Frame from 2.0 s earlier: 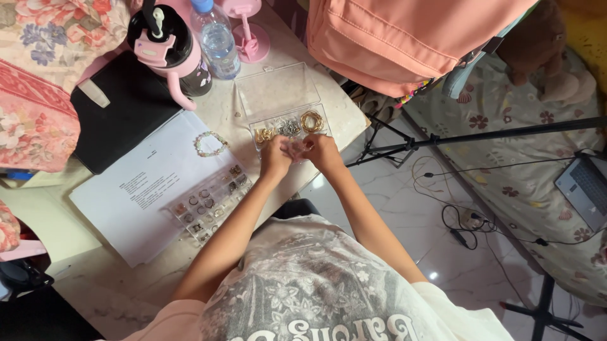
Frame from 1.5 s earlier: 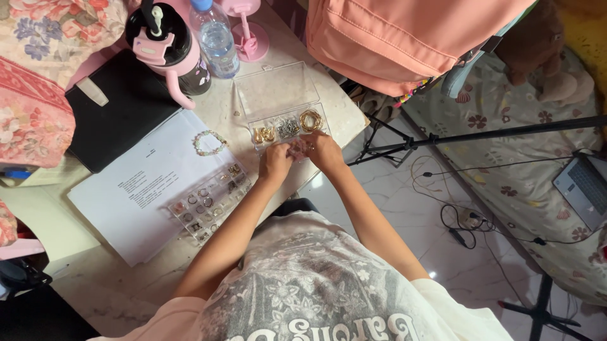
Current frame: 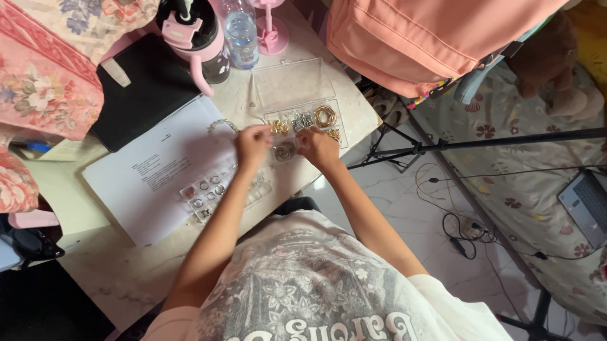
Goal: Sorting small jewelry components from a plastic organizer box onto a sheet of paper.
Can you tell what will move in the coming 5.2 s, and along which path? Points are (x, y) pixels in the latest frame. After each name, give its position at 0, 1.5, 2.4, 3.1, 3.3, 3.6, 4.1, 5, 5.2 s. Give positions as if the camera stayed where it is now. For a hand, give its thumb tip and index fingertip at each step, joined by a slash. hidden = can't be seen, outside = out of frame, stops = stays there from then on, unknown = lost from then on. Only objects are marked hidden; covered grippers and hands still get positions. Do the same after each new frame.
clear compartment tray of rings: (224, 189) (274, 153) (306, 133) (306, 134) stops
pale beaded bracelet: (223, 131) (223, 131) (223, 131) (223, 131) (223, 131) (223, 131) (223, 131) (308, 135) (305, 137)
left hand: (264, 132)/(269, 127) (250, 151)/(244, 144) (299, 146)/(275, 119) (313, 155)/(293, 120) (313, 157)/(294, 120) (309, 158)/(294, 122) (307, 153)/(288, 116) (307, 135)/(309, 129) (294, 127)/(297, 123)
right hand: (298, 151)/(297, 139) (312, 140)/(314, 125) (340, 130)/(341, 107) (320, 135)/(329, 108) (320, 136)/(330, 111) (320, 139)/(330, 115) (319, 137)/(331, 113) (306, 139)/(305, 120) (312, 135)/(311, 127)

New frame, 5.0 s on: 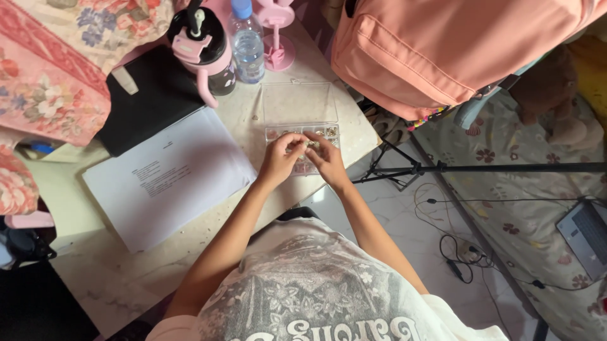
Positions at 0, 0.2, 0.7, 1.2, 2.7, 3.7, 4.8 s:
clear plastic organizer box with hinged lid: (302, 123) (302, 123) (302, 123) (302, 123) (302, 123) (307, 125) (306, 135)
pale beaded bracelet: (304, 146) (302, 148) (283, 148) (272, 149) (308, 145) (201, 162) (212, 143)
left hand: (305, 146)/(307, 140) (293, 137)/(296, 134) (277, 132)/(285, 138) (268, 134)/(273, 130) (303, 144)/(305, 133) (237, 155)/(222, 141) (305, 150)/(296, 122)
right hand: (303, 150)/(303, 131) (310, 146)/(309, 138) (296, 147)/(287, 127) (315, 169)/(314, 160) (314, 151)/(318, 139) (328, 110)/(345, 101) (311, 143)/(327, 120)

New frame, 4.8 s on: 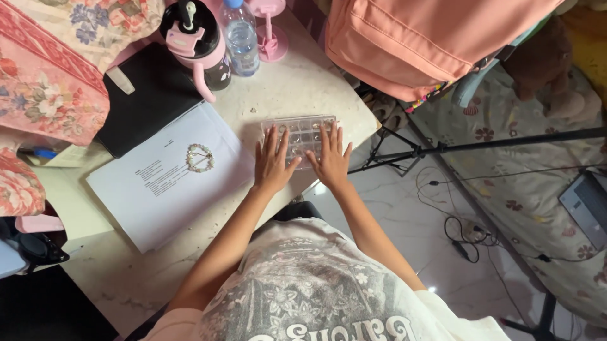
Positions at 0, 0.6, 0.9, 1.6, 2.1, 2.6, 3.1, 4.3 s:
left hand: (300, 158)/(288, 129) (304, 164)/(295, 137) (301, 171)/(298, 142) (298, 166)/(303, 142) (299, 169)/(304, 146) (299, 169)/(303, 148) (306, 172)/(306, 148) (259, 156)/(242, 138)
right hand: (306, 151)/(321, 126) (307, 152)/(318, 130) (305, 173)/(302, 149) (305, 164)/(306, 153) (306, 165)/(308, 154) (308, 165)/(310, 169) (310, 163)/(311, 169) (324, 163)/(330, 171)

